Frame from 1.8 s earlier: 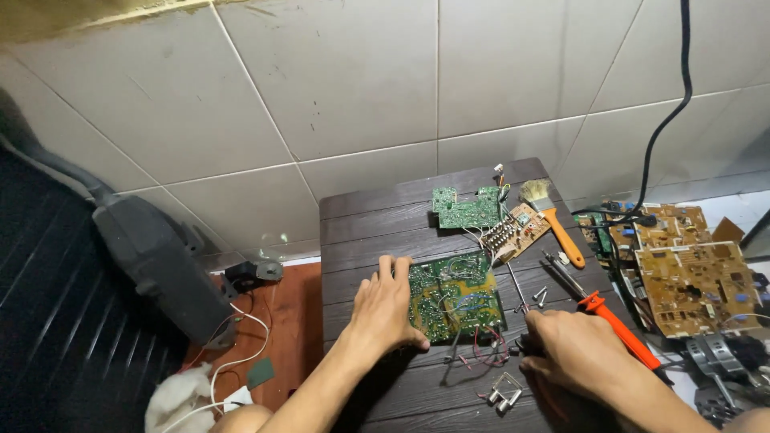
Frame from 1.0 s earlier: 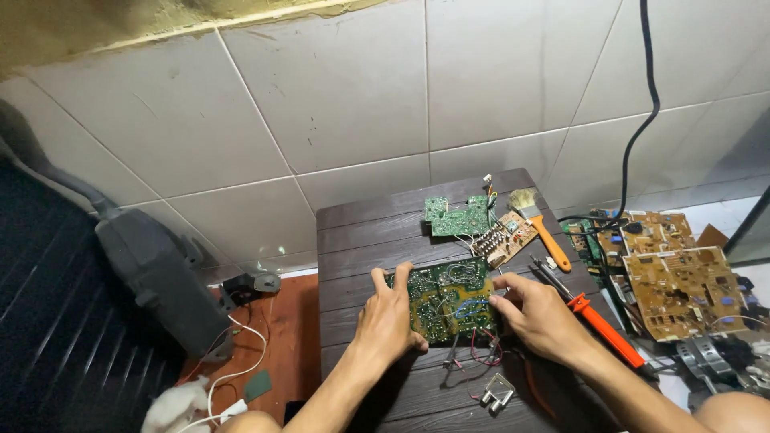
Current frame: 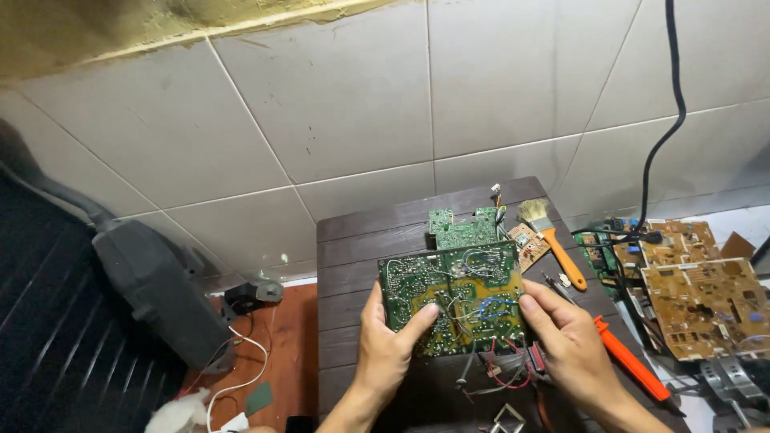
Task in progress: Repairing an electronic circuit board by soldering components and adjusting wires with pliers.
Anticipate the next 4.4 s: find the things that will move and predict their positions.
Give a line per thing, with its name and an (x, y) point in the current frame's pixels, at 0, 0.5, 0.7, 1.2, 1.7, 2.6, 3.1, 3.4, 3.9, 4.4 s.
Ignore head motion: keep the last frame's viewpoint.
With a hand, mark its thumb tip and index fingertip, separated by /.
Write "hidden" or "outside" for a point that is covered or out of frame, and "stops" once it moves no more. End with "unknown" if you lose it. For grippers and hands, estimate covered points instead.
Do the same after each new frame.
large green and yellow circuit board: (452, 300) (456, 305) (452, 307) (449, 310) (450, 313) (450, 316) (450, 317) (450, 317) (438, 322) (424, 323)
left hand: (436, 307)/(414, 275) (444, 313)/(433, 314) (440, 315)/(429, 318) (436, 316)/(427, 317) (437, 319)/(428, 315) (437, 320)/(426, 321) (438, 321)/(426, 320) (438, 321)/(428, 318) (425, 326)/(416, 324) (411, 326)/(399, 330)
right hand: (523, 299)/(502, 276) (526, 297)/(512, 277) (522, 299)/(505, 277) (519, 306)/(500, 283) (520, 312)/(500, 288) (518, 314)/(497, 292) (518, 314)/(496, 294) (518, 316)/(497, 295) (636, 278)/(639, 304) (622, 305)/(639, 345)

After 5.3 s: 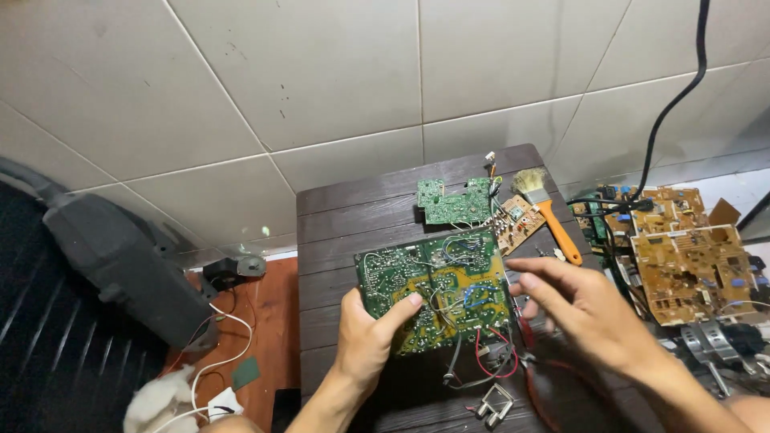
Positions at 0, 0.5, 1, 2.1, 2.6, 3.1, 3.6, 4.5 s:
right hand: (527, 284)/(508, 273) (496, 302)/(462, 281) (510, 298)/(468, 300) (522, 294)/(477, 313) (518, 300)/(473, 294) (517, 300)/(473, 300) (519, 300)/(472, 297) (516, 301)/(476, 316)

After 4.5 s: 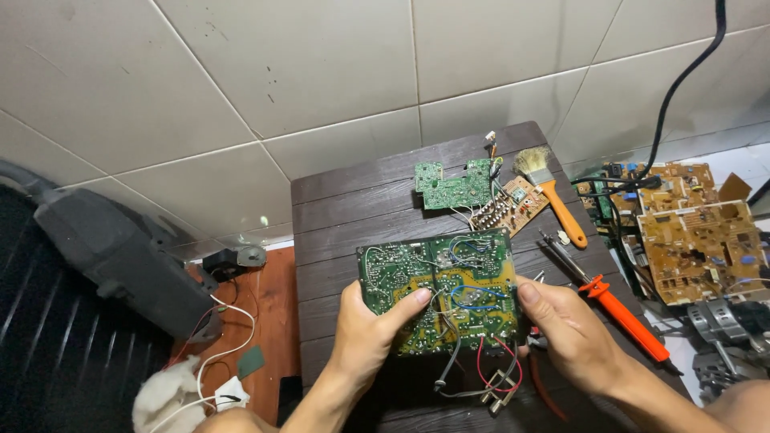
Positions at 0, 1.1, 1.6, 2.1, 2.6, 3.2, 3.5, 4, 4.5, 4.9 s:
large green and yellow circuit board: (437, 292) (437, 290) (419, 255) (407, 268) (410, 273) (410, 278) (418, 285) (420, 269) stops
orange soldering iron: (606, 302) (606, 302) (606, 302) (606, 302) (606, 302) (614, 293) (611, 241) (573, 261) (559, 217) (560, 211)
left hand: (427, 293)/(418, 283) (427, 290)/(417, 277) (405, 271)/(397, 254) (396, 262)/(367, 241) (389, 250)/(365, 223) (437, 283)/(425, 258) (450, 297)/(437, 268) (447, 275)/(434, 248) stops
right hand: (520, 290)/(478, 305) (515, 287)/(474, 278) (505, 275)/(480, 249) (479, 296)/(468, 256) (614, 279)/(636, 285) (609, 301)/(627, 295) (608, 247)/(621, 225) (590, 248)/(561, 252) (569, 230)/(548, 214) (555, 200)/(544, 217)

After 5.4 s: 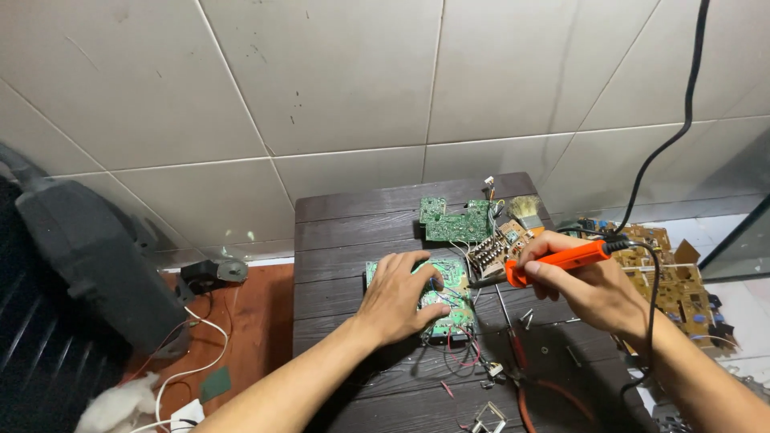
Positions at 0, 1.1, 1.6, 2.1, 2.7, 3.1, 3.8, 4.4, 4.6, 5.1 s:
orange soldering iron: (544, 266) (539, 275) (539, 277) stops
right hand: (529, 266)/(525, 275) (526, 277)/(516, 286) (525, 280)/(515, 288) stops

